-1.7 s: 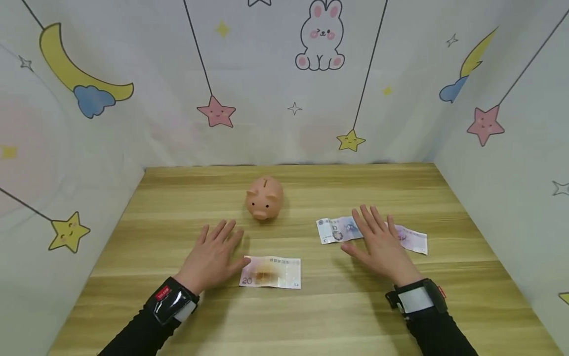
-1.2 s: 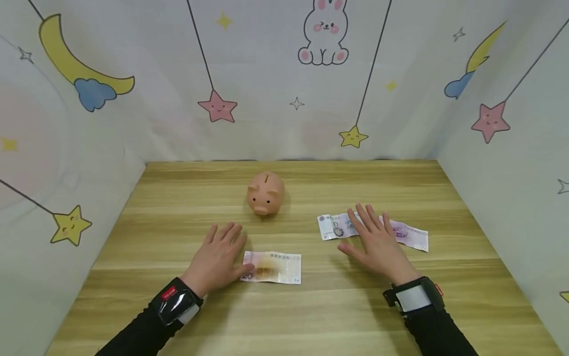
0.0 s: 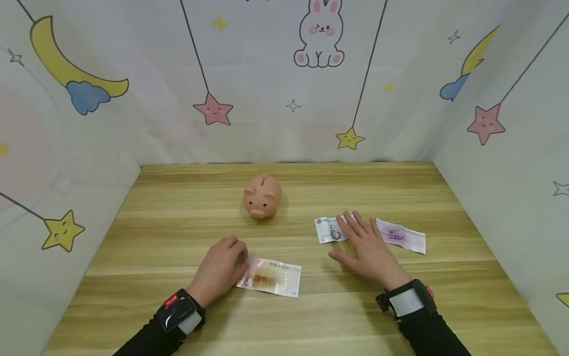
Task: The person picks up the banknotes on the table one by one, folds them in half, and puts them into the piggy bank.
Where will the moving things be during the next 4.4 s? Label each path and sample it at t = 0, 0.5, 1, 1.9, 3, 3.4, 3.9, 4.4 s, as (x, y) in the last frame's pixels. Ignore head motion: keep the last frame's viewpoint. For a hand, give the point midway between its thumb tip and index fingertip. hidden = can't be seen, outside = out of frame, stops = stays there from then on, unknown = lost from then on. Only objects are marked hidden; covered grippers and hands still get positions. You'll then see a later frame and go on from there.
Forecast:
orange 20 yuan banknote: (269, 276) (271, 268) (271, 236) (284, 230) (287, 225) stops
left hand: (244, 260) (244, 249) (245, 236) (250, 225) (256, 218) (262, 217) (270, 225) (269, 226)
right hand: (329, 234) (322, 234) (312, 225) (302, 222) (308, 217) (306, 220) (309, 215) (311, 216)

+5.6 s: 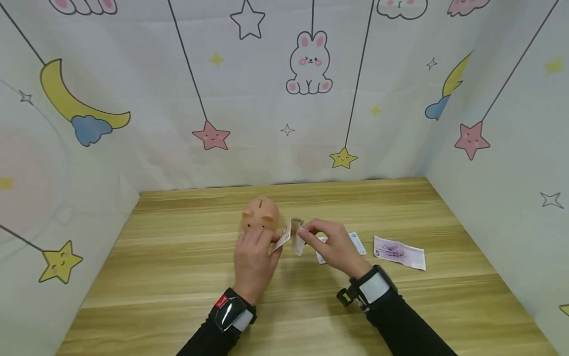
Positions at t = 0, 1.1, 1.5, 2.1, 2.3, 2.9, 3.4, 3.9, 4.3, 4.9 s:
orange 20 yuan banknote: (290, 234) (293, 235) (295, 235) (296, 234) (296, 234) (298, 234) (300, 239) (293, 244) stops
left hand: (274, 239) (279, 235) (277, 234) (278, 235) (278, 234) (279, 243) (281, 230) (286, 229) (284, 230) (282, 233)
right hand: (295, 233) (296, 236) (296, 237) (295, 238) (298, 237) (306, 234) (307, 238) (303, 243) stops

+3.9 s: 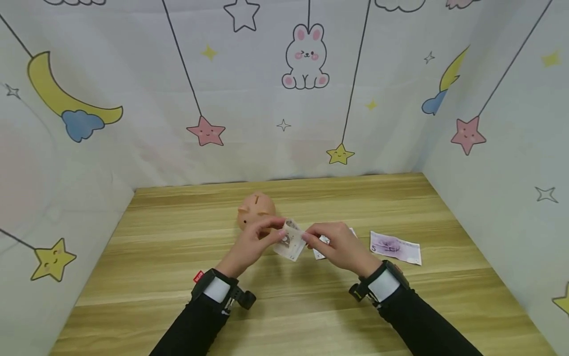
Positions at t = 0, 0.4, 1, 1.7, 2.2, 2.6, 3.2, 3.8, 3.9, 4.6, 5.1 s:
left hand: (282, 226) (281, 227) (278, 229) (273, 223) (273, 222) (271, 226) (274, 231) (272, 236) stops
right hand: (299, 239) (299, 238) (297, 237) (293, 226) (293, 227) (294, 229) (296, 227) stops

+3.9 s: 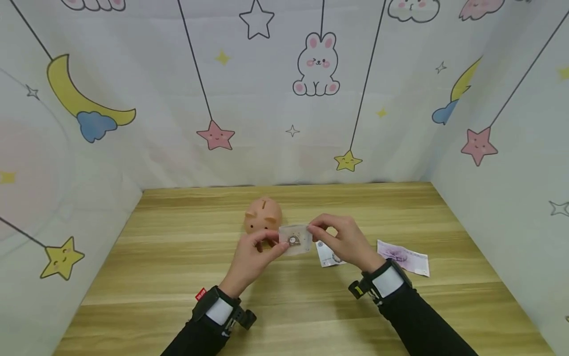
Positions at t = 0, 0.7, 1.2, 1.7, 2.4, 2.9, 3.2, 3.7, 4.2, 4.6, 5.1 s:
orange 20 yuan banknote: (295, 239) (294, 236) (295, 235) (293, 237) (292, 238) (292, 239) (291, 239) (289, 240) (292, 235) (292, 232) (294, 228)
right hand: (304, 230) (304, 229) (304, 228) (302, 231) (302, 232) (302, 233) (300, 233) (298, 234) (301, 229) (300, 228) (294, 224)

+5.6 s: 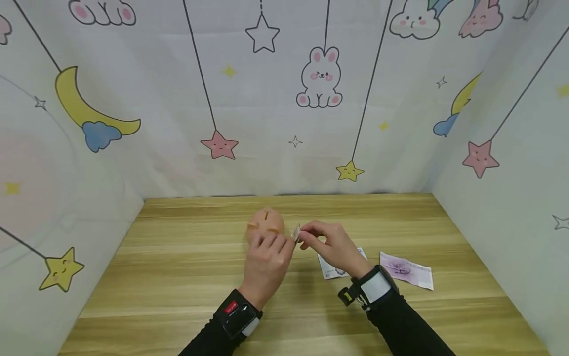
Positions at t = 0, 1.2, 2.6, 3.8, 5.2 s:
orange 20 yuan banknote: (296, 234) (296, 246) (298, 243) (300, 240) (293, 243)

